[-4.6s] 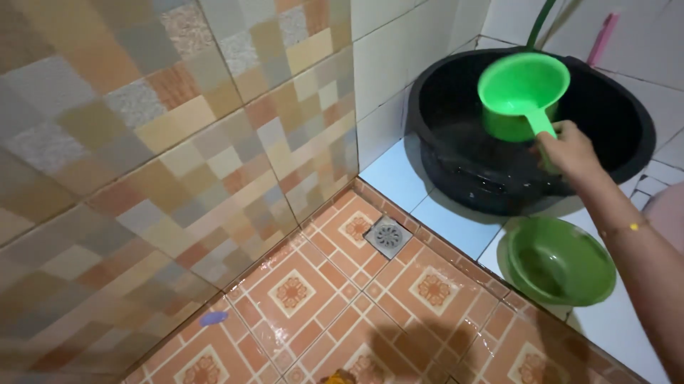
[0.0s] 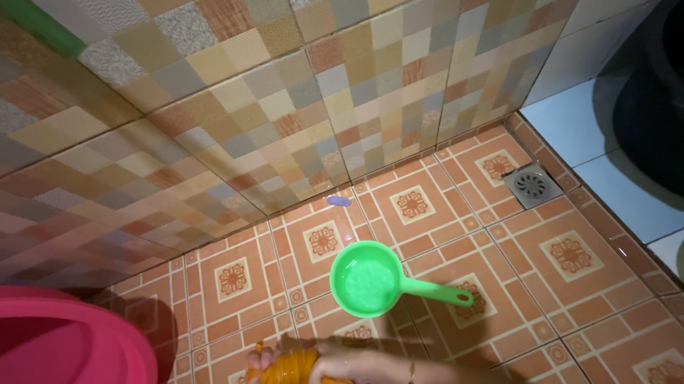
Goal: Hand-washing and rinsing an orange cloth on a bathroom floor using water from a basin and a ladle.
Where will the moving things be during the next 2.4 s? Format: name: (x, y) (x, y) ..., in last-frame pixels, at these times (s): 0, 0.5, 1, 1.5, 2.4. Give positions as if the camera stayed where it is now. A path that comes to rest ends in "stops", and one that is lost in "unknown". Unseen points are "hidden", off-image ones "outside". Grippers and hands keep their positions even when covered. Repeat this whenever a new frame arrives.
orange cloth: hidden hidden (295, 350) (367, 276) (373, 265)

